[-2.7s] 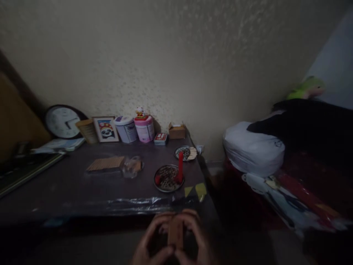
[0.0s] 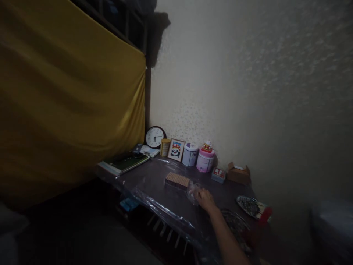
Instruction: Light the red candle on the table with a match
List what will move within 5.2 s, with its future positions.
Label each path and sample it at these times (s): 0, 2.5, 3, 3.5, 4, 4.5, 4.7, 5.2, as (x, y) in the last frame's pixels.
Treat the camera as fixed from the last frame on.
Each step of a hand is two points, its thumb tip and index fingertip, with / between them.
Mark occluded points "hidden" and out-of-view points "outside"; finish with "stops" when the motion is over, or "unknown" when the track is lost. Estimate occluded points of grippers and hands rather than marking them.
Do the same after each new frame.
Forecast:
right hand: (195, 196)/(197, 192) outside outside outside outside outside outside outside

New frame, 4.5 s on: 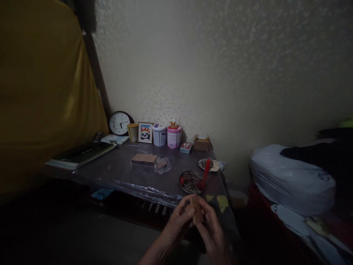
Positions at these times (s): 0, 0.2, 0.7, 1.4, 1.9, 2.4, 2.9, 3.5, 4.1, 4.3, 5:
small brown matchbox: (197, 210) (197, 210) (199, 212) (198, 209) (201, 213) (198, 208) (197, 211) (197, 214) (197, 213) (197, 217) (198, 224)
left hand: (194, 209)/(196, 198) (195, 213)/(197, 199) (195, 211)/(198, 199) (198, 213)/(199, 205) (199, 223)/(199, 199) (197, 220)/(195, 196) (191, 205)/(198, 202) (191, 208)/(198, 203) (191, 208)/(196, 202) (193, 208)/(200, 205) (195, 213)/(204, 209)
right hand: (199, 219)/(198, 202) (199, 219)/(199, 201) (200, 220)/(202, 202) (202, 213)/(202, 211) (209, 216)/(204, 212) (202, 218)/(203, 203) (200, 220)/(200, 206) (201, 223)/(200, 204) (200, 223)/(200, 203) (209, 212)/(205, 204) (208, 212)/(205, 212)

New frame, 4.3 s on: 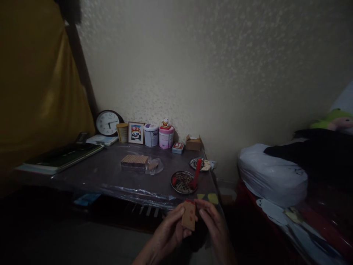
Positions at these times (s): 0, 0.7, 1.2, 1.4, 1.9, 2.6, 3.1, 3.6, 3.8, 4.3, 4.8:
small brown matchbox: (189, 216) (190, 223) (185, 223) (184, 223) (183, 223) (183, 227) (184, 230) (186, 229) (188, 229) (186, 225) (186, 219)
wooden matchstick: hidden hidden hidden hidden hidden hidden hidden hidden (195, 222) (203, 210) (199, 210)
left hand: (184, 208)/(192, 204) (187, 212)/(195, 208) (184, 211)/(193, 210) (182, 211)/(191, 208) (183, 211)/(191, 209) (183, 215)/(195, 217) (184, 216)/(194, 216) (181, 229)/(194, 216) (180, 232)/(194, 217) (179, 232)/(192, 212) (182, 232)/(188, 201)
right hand: (200, 210)/(196, 202) (199, 210)/(196, 211) (195, 216)/(190, 214) (195, 218)/(190, 217) (194, 218)/(190, 217) (194, 223)/(191, 224) (194, 223)/(193, 226) (195, 220)/(196, 225) (197, 221)/(197, 225) (207, 212)/(207, 214) (205, 213)/(201, 212)

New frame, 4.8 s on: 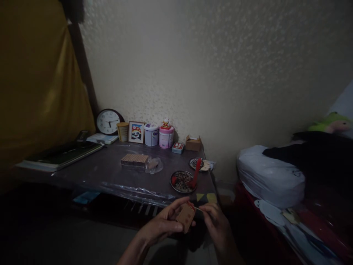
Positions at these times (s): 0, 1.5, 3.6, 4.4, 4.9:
small brown matchbox: (185, 217) (185, 217) (184, 213) (185, 211) (185, 209)
wooden matchstick: (198, 209) (197, 211) (213, 202) stops
left hand: (182, 229)/(188, 199) (183, 231)/(189, 199) (185, 218)/(188, 206) (185, 219)/(188, 204) (183, 216)/(186, 203)
right hand: (204, 211)/(200, 211) (200, 214)/(196, 213) (212, 205)/(212, 197) unknown

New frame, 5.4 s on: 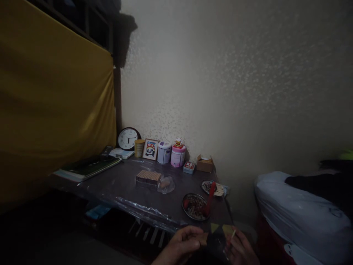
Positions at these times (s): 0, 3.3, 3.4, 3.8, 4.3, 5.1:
small brown matchbox: (199, 239) (201, 237) (201, 237) (199, 234) (202, 235) (192, 232)
wooden matchstick: (233, 235) hidden (210, 239) (217, 232) (223, 236) (238, 223)
left hand: (198, 246)/(201, 232) (199, 240)/(200, 234) (200, 240)/(199, 234) (199, 236)/(199, 233) (203, 236)/(202, 234) (191, 231)/(192, 231)

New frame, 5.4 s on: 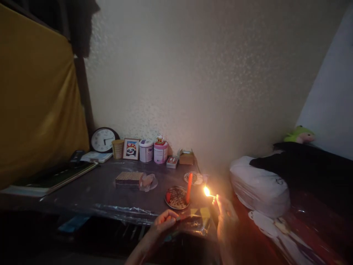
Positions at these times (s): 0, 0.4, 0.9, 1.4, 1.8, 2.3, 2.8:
small brown matchbox: (176, 218) (175, 226) stops
wooden matchstick: (212, 196) (209, 188) (202, 178) (197, 174) stops
right hand: (219, 198)/(217, 198) (215, 192)/(215, 192) (207, 181)/(207, 181) (202, 177)/(202, 178) stops

